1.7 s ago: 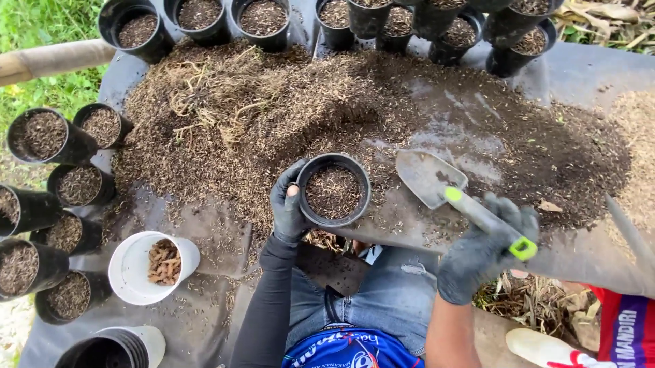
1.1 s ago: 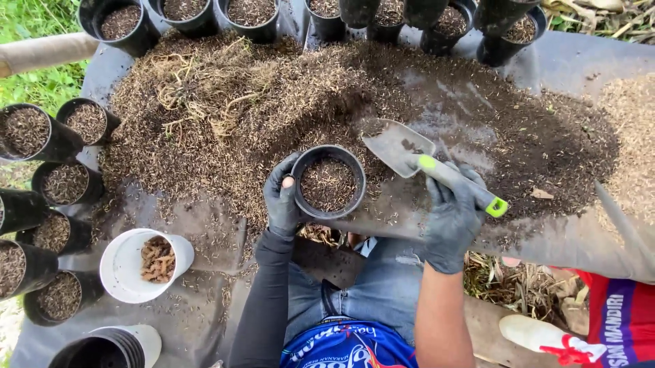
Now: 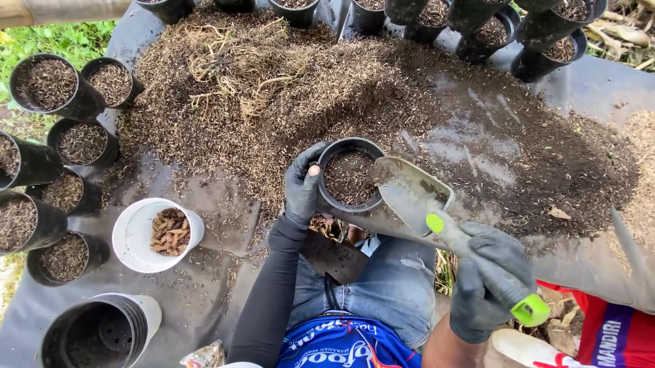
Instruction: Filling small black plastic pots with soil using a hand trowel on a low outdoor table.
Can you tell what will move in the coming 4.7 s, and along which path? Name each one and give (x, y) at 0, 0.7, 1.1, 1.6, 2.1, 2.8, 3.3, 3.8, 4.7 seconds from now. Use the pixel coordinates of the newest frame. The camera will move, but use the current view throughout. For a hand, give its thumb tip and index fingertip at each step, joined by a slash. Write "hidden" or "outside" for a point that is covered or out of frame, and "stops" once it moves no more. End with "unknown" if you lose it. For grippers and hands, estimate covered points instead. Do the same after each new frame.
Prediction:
hand trowel with grey and green handle: (436, 222) (475, 210) (451, 174) (456, 178) (444, 202) (469, 193) (450, 178) (436, 165) (451, 213)
right hand: (465, 258)/(483, 253) (514, 250)/(534, 256) (456, 194)/(472, 192) (497, 206)/(505, 205) (501, 236)/(507, 220) (502, 230)/(515, 233) (493, 209)/(506, 204) (468, 196)/(473, 183) (509, 274)/(521, 255)

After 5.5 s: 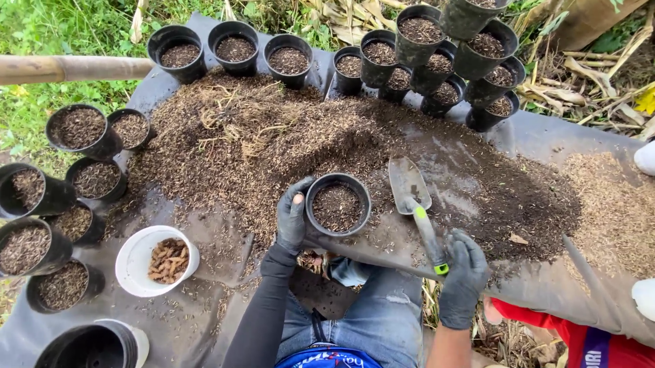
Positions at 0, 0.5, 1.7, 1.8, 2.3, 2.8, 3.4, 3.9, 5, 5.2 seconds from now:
hand trowel with grey and green handle: (418, 210) (412, 200) (415, 198) (418, 197) (410, 202) (409, 200) (407, 199) (416, 199) stops
left hand: (298, 193)/(308, 180) (301, 196)/(313, 182) (309, 195)/(320, 182) (308, 198)/(319, 183) (298, 191)/(314, 186) (303, 186)/(316, 183) (318, 190)/(318, 181) stops
right hand: (454, 240)/(451, 232) (395, 214)/(414, 193) (391, 206)/(415, 190) (393, 203)/(415, 188) (385, 213)/(399, 202) (384, 218)/(401, 199) (387, 220)/(400, 204) (387, 209)/(406, 189) (393, 205)/(410, 192) (396, 207)/(412, 192)

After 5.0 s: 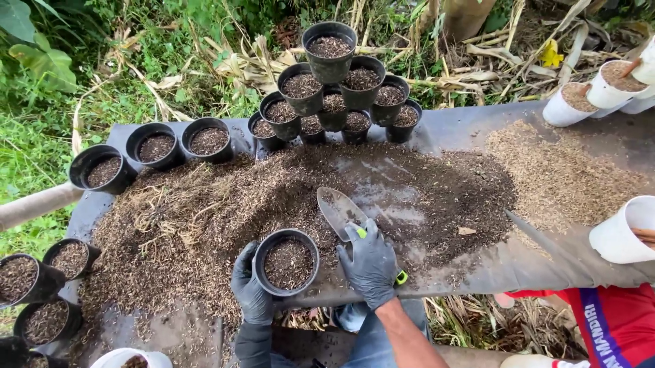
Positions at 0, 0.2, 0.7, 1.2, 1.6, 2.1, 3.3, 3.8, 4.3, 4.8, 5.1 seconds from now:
hand trowel with grey and green handle: (358, 229) (358, 229) (375, 220) (376, 217) (388, 206) (380, 212) (365, 235) (368, 243) (346, 249) (390, 210) (358, 213)
left hand: (264, 261)/(252, 246) (260, 260)/(253, 245) (258, 257)/(252, 245) (258, 255)/(253, 243) (257, 255)/(255, 246) stops
right hand: (335, 245)/(351, 224) (339, 246)/(352, 224) (375, 224)/(374, 208) (372, 220)/(373, 207) (385, 222)/(388, 215) (380, 228)/(381, 217) (369, 245)/(354, 250) (366, 250)/(373, 259) (343, 252)/(346, 248) (384, 210)/(395, 212) (363, 226)/(352, 223)

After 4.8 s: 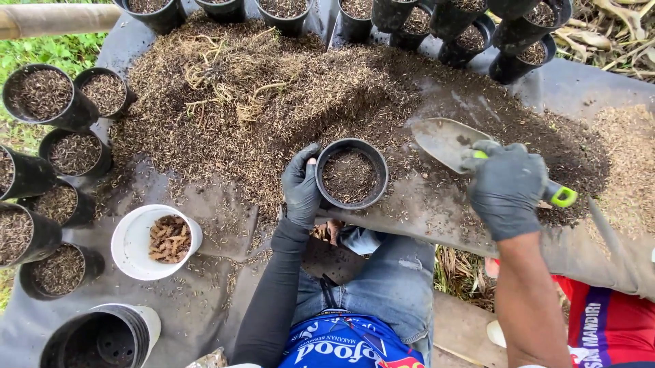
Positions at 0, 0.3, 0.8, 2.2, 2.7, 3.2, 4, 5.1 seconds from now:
hand trowel with grey and green handle: (481, 156) (439, 148) (459, 169) (448, 158) (468, 179) (487, 156) (430, 147) (427, 144)
small black plastic pot with soil: (351, 174) (350, 174) (352, 175) (349, 177) (350, 176) (349, 174) (343, 176) (361, 161)
left hand: (313, 160)/(315, 148) (312, 158)/(316, 148) (311, 160)/(315, 149) (315, 159)/(318, 147) (314, 159)/(317, 150) (317, 161)/(318, 150) (312, 158)/(314, 147) (387, 185)/(392, 141)
right hand: (476, 155)/(485, 161) (439, 164)/(427, 158) (447, 179)/(437, 174) (449, 165)/(435, 165) (473, 195)/(451, 188) (471, 150)/(474, 162) (423, 161)/(440, 131) (420, 161)/(437, 133)

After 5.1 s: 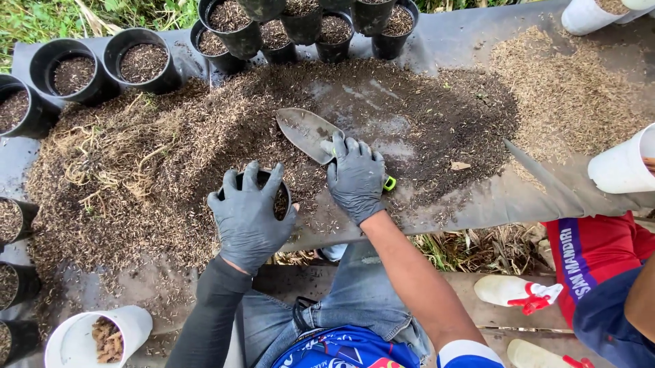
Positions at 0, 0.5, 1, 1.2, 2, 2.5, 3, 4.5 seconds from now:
hand trowel with grey and green handle: (333, 149) (333, 151) (333, 149) (333, 151) (327, 128) (311, 112) (307, 110) (301, 137)
left hand: (293, 212)/(282, 168) (289, 215)/(288, 179) (282, 205)/(277, 174) (280, 197)/(272, 172) (272, 196)/(269, 171) (269, 196)/(269, 171) (267, 197)/(269, 171) (196, 189)/(150, 187)
right hand: (334, 167)/(337, 135) (333, 167)/(338, 137) (335, 167)/(337, 135) (344, 164)/(339, 134) (343, 145)/(333, 127) (324, 141)/(304, 118) (319, 132)/(300, 114) (313, 156)/(298, 131)

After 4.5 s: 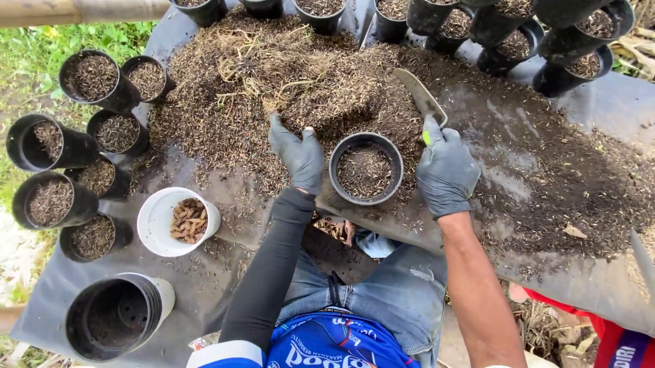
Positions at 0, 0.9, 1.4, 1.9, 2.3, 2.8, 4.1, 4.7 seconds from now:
hand trowel with grey and green handle: (431, 129) (453, 125) (460, 150) (473, 174) (471, 215) (467, 213) (458, 195) (458, 195)
small black plastic pot with soil: (365, 169) (365, 169) (367, 170) (363, 172) (363, 171) (365, 169) (360, 178) (381, 180)
left hand: (310, 130)/(276, 110) (337, 104)/(347, 81) (354, 136)/(357, 122) (340, 144)/(350, 130) (339, 145)/(346, 131) (341, 144)/(349, 130) (334, 157)/(341, 142) (371, 182)/(357, 158)
right hand: (432, 151)/(430, 122) (459, 151)/(464, 124) (455, 169)/(471, 157) (468, 190)/(478, 181) (474, 225)/(482, 241) (478, 228)/(480, 200) (402, 204)/(409, 172) (405, 170)/(404, 160)

